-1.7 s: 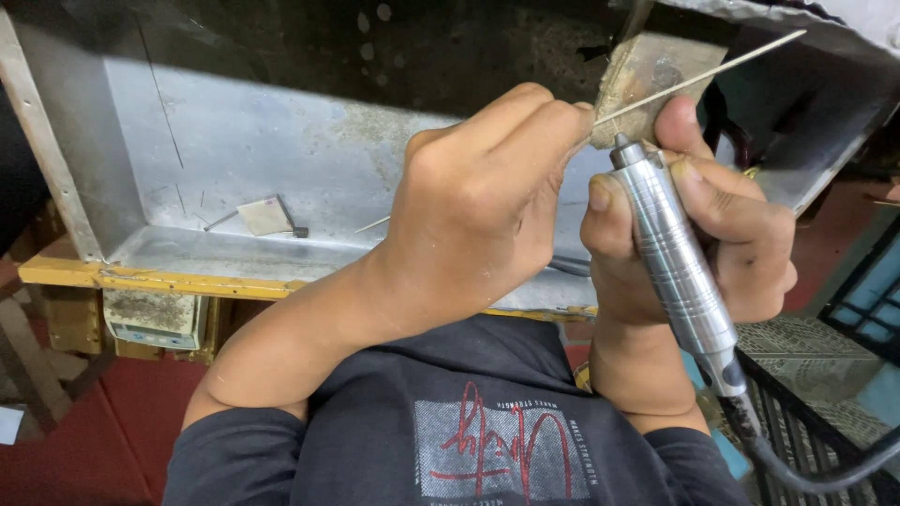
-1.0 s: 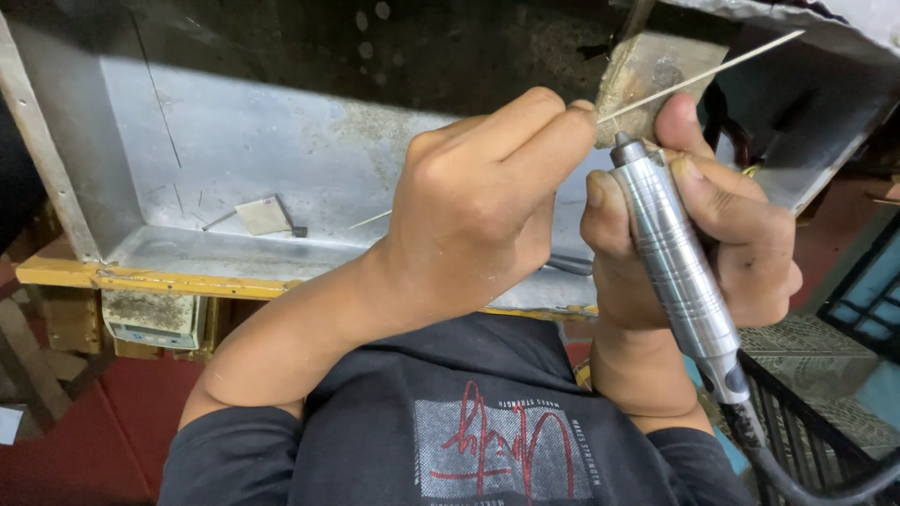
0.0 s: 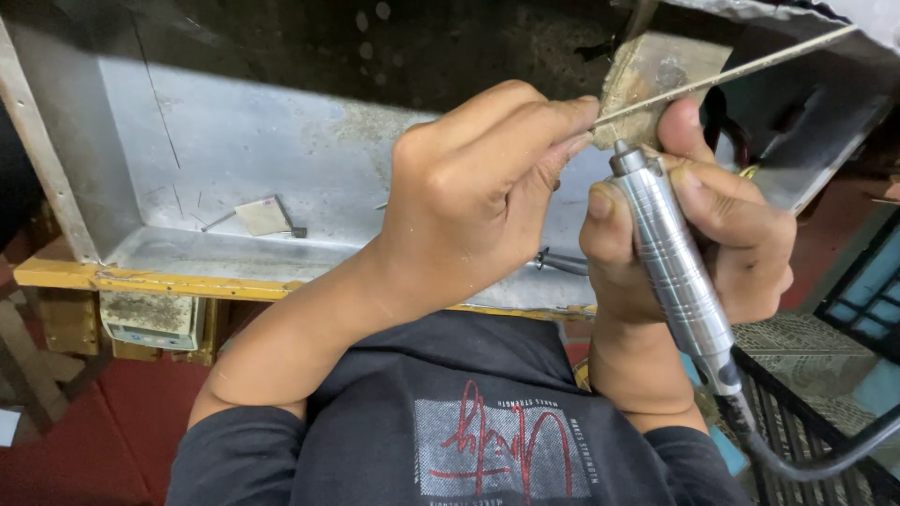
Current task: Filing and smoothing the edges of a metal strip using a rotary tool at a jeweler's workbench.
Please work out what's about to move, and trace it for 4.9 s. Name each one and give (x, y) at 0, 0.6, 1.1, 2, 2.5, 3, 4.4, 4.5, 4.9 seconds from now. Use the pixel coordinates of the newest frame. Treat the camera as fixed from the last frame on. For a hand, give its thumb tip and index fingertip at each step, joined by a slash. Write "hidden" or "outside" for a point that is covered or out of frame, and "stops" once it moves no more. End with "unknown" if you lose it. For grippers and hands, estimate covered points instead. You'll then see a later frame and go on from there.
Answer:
left hand: (572, 131)/(590, 110) (551, 127)/(587, 117) (538, 133)/(587, 123) (551, 135)/(590, 122) (537, 136)/(584, 121) (548, 130)/(586, 121) (560, 131)/(592, 116) stops
right hand: (604, 203)/(692, 204) (598, 201)/(689, 199) (595, 196)/(688, 198) (596, 194)/(690, 180) (604, 189)/(691, 196) stops

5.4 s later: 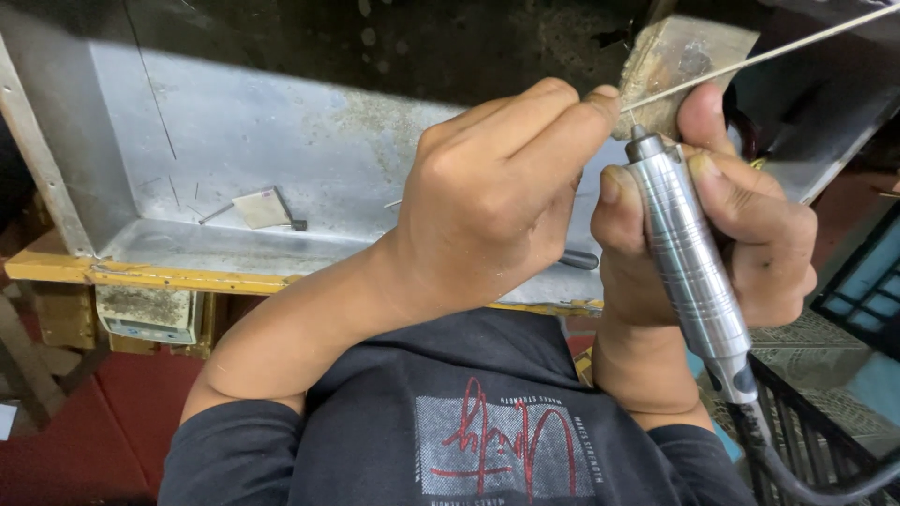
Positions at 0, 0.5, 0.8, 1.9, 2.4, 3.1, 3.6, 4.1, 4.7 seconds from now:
thin metal strip: (645, 101) (646, 102) (648, 100) (666, 94) (661, 94) (659, 95) (665, 91) stops
left hand: (563, 123)/(611, 109) (557, 117)/(606, 113) (562, 120)/(608, 107) (553, 129)/(607, 84) (578, 125)/(605, 99) (577, 126)/(610, 103) stops
right hand: (614, 178)/(707, 194) (625, 178)/(708, 192) (623, 180)/(706, 192) (636, 190)/(715, 194) (633, 188)/(715, 195) (626, 182)/(712, 191) (619, 164)/(709, 193) (632, 177)/(715, 188) (627, 182)/(713, 194)

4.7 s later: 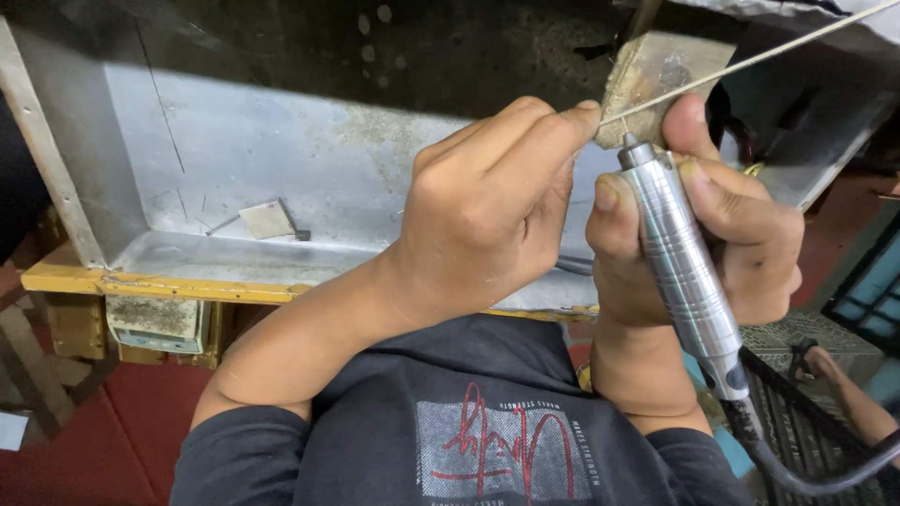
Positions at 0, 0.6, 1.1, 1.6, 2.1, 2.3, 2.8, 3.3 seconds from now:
left hand: (558, 136)/(593, 119) (545, 132)/(593, 120) (561, 139)/(596, 117) (572, 137)/(590, 129) (565, 139)/(588, 127) (567, 135)/(589, 126) (559, 140)/(589, 127) (553, 135)/(586, 138)
right hand: (610, 190)/(696, 201) (612, 186)/(699, 195) (615, 191)/(698, 194) (619, 205)/(697, 208) (609, 193)/(692, 199) (608, 189)/(691, 197) (612, 171)/(689, 198) (614, 167)/(692, 198)

